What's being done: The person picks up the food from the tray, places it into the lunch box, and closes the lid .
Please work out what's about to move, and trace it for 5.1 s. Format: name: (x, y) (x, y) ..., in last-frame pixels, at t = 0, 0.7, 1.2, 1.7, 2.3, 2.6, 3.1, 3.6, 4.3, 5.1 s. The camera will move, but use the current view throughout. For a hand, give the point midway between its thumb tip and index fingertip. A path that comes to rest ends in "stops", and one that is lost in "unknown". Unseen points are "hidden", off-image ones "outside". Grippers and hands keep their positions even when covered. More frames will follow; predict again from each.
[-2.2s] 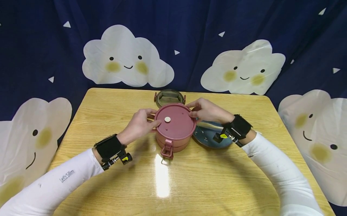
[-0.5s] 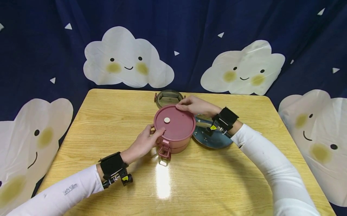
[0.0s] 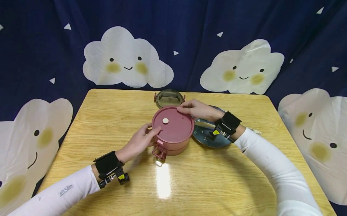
pink round stacked lunch box: (173, 130) (170, 132) (168, 134) (166, 136) (165, 139) stops
left hand: (160, 126) (156, 124) (155, 122) (154, 120) (157, 120) (159, 121) (153, 122) (147, 130) (146, 134) (141, 140)
right hand: (178, 111) (179, 115) (182, 120) (183, 125) (186, 133) (186, 135) (188, 135) (188, 141) (186, 142) (186, 139)

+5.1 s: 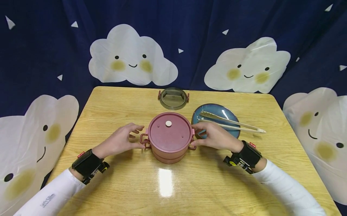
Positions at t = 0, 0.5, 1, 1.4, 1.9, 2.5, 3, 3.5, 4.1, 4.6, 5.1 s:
left hand: (146, 137) (147, 140) (149, 143) (150, 144) (151, 145) (149, 134) (153, 134) (154, 136) stops
right hand: (190, 137) (192, 138) (195, 140) (193, 145) (191, 146) (194, 133) (189, 136) stops

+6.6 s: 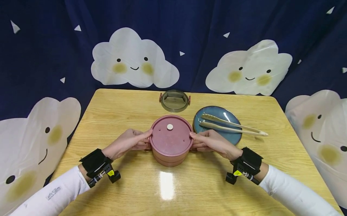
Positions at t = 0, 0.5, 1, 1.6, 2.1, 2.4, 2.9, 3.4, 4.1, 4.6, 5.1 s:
right hand: (191, 137) (198, 139) (197, 139) (194, 138) (193, 138) (194, 136) (196, 121) (188, 107) (177, 96) (172, 98) (173, 97)

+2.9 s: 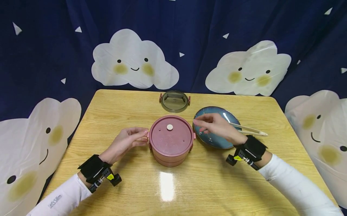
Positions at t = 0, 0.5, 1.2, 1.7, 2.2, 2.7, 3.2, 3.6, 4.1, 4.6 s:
smoky transparent lid with handle: (175, 101) (175, 101) (174, 101) (174, 102) (174, 102) (177, 99) (179, 97) (183, 97) (183, 102) (179, 117)
right hand: (196, 121) (188, 107) (177, 97) (172, 98) (173, 98) (178, 96) (178, 94) (181, 93) (182, 98) (176, 113)

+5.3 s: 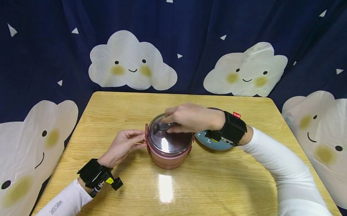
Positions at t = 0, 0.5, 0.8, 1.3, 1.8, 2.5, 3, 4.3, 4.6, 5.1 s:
right hand: (167, 130) (166, 134) (167, 134) (167, 134) (166, 134) (189, 129) (192, 137) (197, 140) (195, 140) (194, 141)

